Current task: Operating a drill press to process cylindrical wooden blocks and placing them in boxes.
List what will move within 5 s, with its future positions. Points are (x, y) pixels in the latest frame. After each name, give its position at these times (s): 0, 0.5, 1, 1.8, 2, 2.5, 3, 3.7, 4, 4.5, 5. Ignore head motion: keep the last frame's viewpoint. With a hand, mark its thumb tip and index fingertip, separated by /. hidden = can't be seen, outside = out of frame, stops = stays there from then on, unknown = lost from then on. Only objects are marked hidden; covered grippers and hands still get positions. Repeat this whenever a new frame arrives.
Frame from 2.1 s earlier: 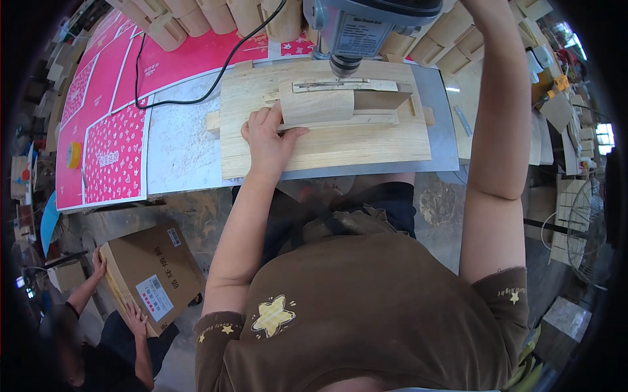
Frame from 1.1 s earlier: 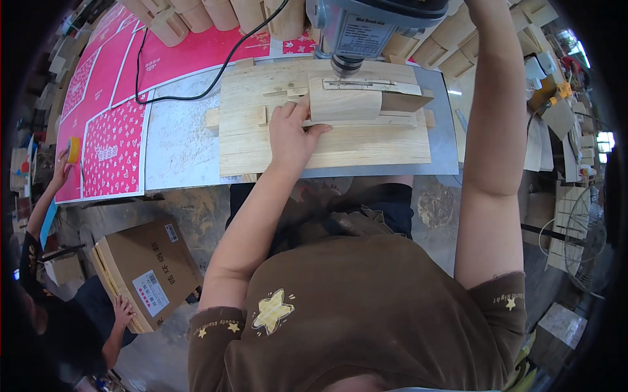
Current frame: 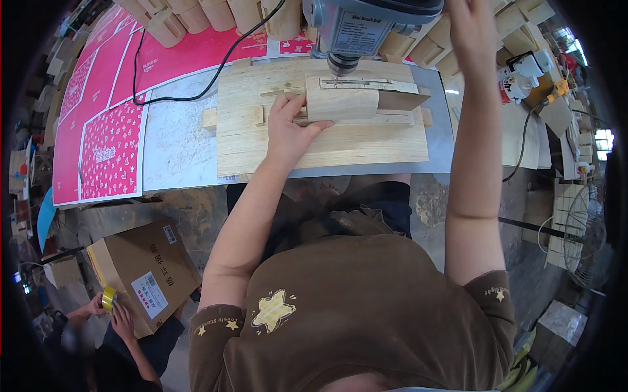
grooved cylindrical wooden block: (342, 100) (255, 131) (280, 138) (335, 137) (341, 121) (319, 100) (320, 100) (343, 99) (343, 100) (343, 98) (315, 114)
wooden drilling jig with metal guide: (398, 101) (380, 121) (377, 134) (386, 134) (392, 124) (377, 100) (379, 100) (400, 101) (399, 101) (399, 100) (381, 117)
drill press feed lever with red knob: hidden hidden (414, 25) hidden hidden hidden (470, 47) (449, 66) (440, 74) hidden hidden
left hand: (328, 124)/(313, 97) (250, 150)/(240, 140) (260, 120)/(257, 137) (313, 126)/(298, 139) (320, 141)/(299, 126) (297, 134)/(283, 106) (297, 132)/(285, 107) (320, 129)/(309, 101) (319, 130)/(308, 102) (324, 129)/(309, 101) (294, 143)/(281, 124)
right hand: outside (396, 117)/(399, 100) (393, 132)/(396, 113) (391, 135)/(393, 116) (393, 125)/(397, 105) (393, 74)/(405, 46) (472, 34)/(461, 34) outside (436, 87)/(429, 87) outside (400, 118)/(403, 102)

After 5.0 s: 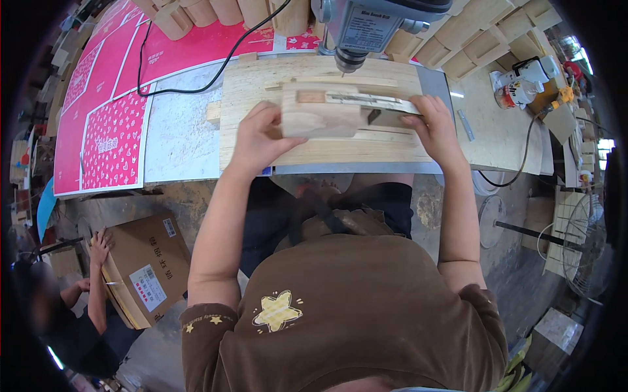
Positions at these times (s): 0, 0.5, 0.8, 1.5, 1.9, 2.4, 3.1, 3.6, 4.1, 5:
grooved cylindrical wooden block: (320, 111) (237, 150) (297, 152) (323, 95) (322, 95) (322, 96) (348, 95) (348, 95) (350, 98) (84, 134)
wooden drilling jig with metal guide: (386, 116) (386, 145) (381, 145) (376, 97) (382, 99) (379, 98) (404, 100) (404, 100) (405, 105) (406, 156)
drill press feed lever with red knob: hidden hidden hidden hidden hidden (420, 79) (452, 61) (477, 25) hidden hidden
left hand: (298, 139)/(285, 119) (223, 162)/(218, 156) (275, 129)/(274, 149) (306, 126)/(288, 94) (304, 127)/(289, 94) (303, 126)/(289, 94) (327, 125)/(314, 90) (327, 125)/(313, 90) (329, 123)/(317, 99) (86, 134)/(78, 134)
right hand: (405, 117)/(408, 101) (412, 147)/(414, 128) (402, 145)/(403, 126) (384, 99)/(385, 80) outside (401, 90)/(400, 86) (462, 75)/(449, 73) (478, 14)/(471, 12) (411, 107)/(415, 90) (431, 169)/(434, 157)

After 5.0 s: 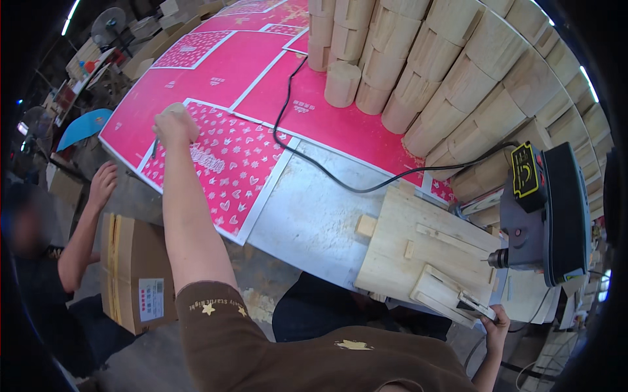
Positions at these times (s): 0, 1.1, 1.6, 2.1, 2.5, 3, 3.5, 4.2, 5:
grooved cylindrical wooden block: (341, 84) (348, 147) (420, 278) (443, 274) (444, 247) (440, 246) (439, 247) (455, 252) (451, 251)
wooden drilling jig with metal guide: (468, 307) (467, 300) (470, 290) (472, 289) (475, 263) (475, 263) (473, 262) (487, 268) (482, 266)
drill press feed lever with red knob: hidden hidden hidden hidden hidden hidden (505, 260) (554, 231) (551, 187)
left hand: (180, 120)/(171, 113) (347, 140)/(334, 116) (432, 277)/(430, 257) (429, 257)/(418, 251) (423, 266)/(426, 238) (419, 266)/(426, 239) (418, 266)/(423, 240) (434, 271)/(439, 246) (431, 266)/(434, 248)
right hand: (481, 320)/(487, 313) (481, 312)/(486, 302) (483, 293)/(487, 283) (476, 292)/(482, 281) (478, 263)/(486, 252) (585, 206)/(570, 197) (504, 279)/(504, 275) (566, 247)/(561, 248) (569, 202)/(567, 202)

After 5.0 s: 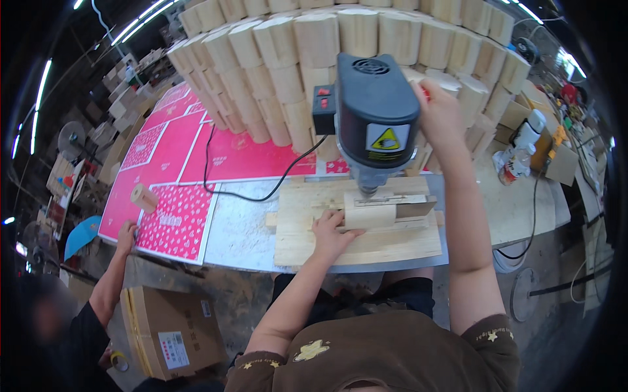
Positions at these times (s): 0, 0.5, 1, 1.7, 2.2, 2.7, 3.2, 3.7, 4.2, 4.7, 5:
grooved cylindrical wooden block: (370, 211) (354, 216) (326, 235) (368, 224) (352, 211) (352, 211) (352, 212) (370, 210) (363, 214) (367, 212) (346, 218)
wooden drilling jig with metal guide: (413, 209) (398, 216) (397, 225) (406, 218) (394, 209) (398, 210) (397, 210) (414, 208) (399, 210) (413, 209) (400, 212)
drill press feed lever with red knob: (424, 96) (425, 95) hidden hidden hidden (454, 145) (427, 193) (447, 125) (407, 200) (423, 89) hidden
left hand: (357, 232)/(350, 215) (338, 236)/(331, 222) (309, 221)/(308, 234) (358, 247)/(344, 223) (340, 236)/(328, 211) (339, 236)/(326, 211) (339, 236)/(328, 212) (355, 234)/(347, 214) (352, 235)/(343, 213) (354, 230)/(347, 216) (334, 236)/(328, 224)
right hand: (418, 90)/(422, 92) (403, 214)/(408, 203) (405, 222)/(409, 209) (403, 218)/(404, 200) (405, 193)/(410, 174) (440, 145)/(441, 145) (412, 201)/(412, 196) (436, 120)/(432, 127) (404, 205)/(405, 201) (415, 134)/(420, 121) (408, 212)/(409, 197)

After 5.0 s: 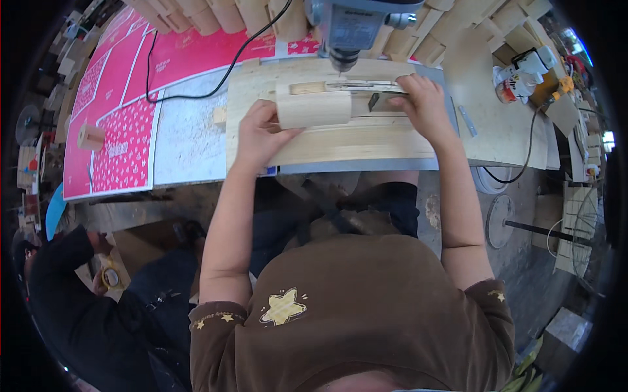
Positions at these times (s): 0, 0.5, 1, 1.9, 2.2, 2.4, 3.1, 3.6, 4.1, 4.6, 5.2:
grooved cylindrical wooden block: (314, 105) (275, 133) (296, 125) (322, 94) (321, 95) (321, 95) (347, 94) (346, 95) (347, 94) (285, 111) (103, 139)
wooden drilling jig with metal guide: (384, 101) (374, 121) (378, 119) (381, 96) (382, 97) (381, 97) (403, 97) (389, 97) (403, 97) (393, 111) (393, 127)
drill press feed lever with red knob: hidden hidden hidden hidden hidden (436, 42) (420, 60) (411, 71) hidden hidden outside
left hand: (299, 128)/(290, 112) (248, 115)/(251, 132) (278, 110)/(272, 130) (306, 129)/(291, 101) (305, 128)/(291, 100) (305, 128)/(292, 100) (326, 124)/(315, 96) (327, 125)/(315, 96) (334, 124)/(321, 100) (268, 134)/(259, 110) (105, 136)/(100, 139)
right hand: (393, 101)/(396, 84) (389, 118)/(391, 101) (386, 116)/(388, 101) (403, 55)/(417, 33) outside (440, 47)/(440, 52) outside (396, 87)/(396, 84) outside (420, 118)/(419, 103) (421, 139)/(424, 125)

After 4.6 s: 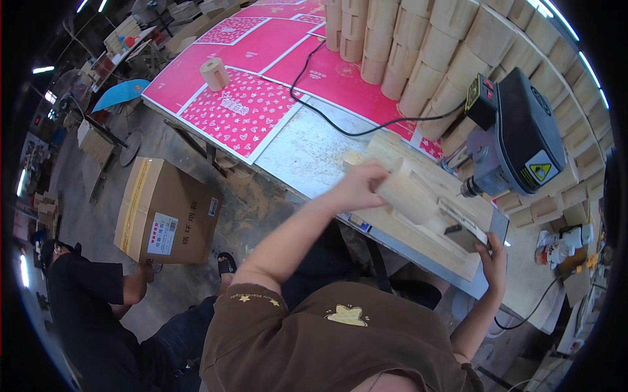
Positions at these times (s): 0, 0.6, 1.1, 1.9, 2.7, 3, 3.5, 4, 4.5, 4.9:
grooved cylindrical wooden block: (409, 194) (230, 87) (224, 80) stops
grooved cylindrical wooden block: hidden outside outside outside (390, 33) (379, 194) (394, 210) (435, 211) (424, 196) (424, 195)
wooden drilling jig with metal guide: (463, 234) (457, 245) (455, 249) (452, 253) (448, 240) (447, 233) (448, 236) (464, 230) (463, 219) (463, 220)
left hand: (382, 199)/(387, 178) (232, 86)/(225, 84) (288, 40)/(268, 28) (497, 1)/outside outside (396, 184)/(397, 169) (419, 200)/(416, 193) (418, 224)/(414, 198) (401, 212)/(408, 186) (402, 211)/(407, 185)
right hand: (478, 248)/(483, 237) (470, 264)/(478, 255) (467, 266)/(474, 258) (458, 264)/(465, 255) (458, 257)/(466, 246) (463, 245)/(468, 233) (463, 241)/(465, 230) (468, 234)/(478, 223) (481, 219)/(488, 208) (560, 159)/(554, 155)

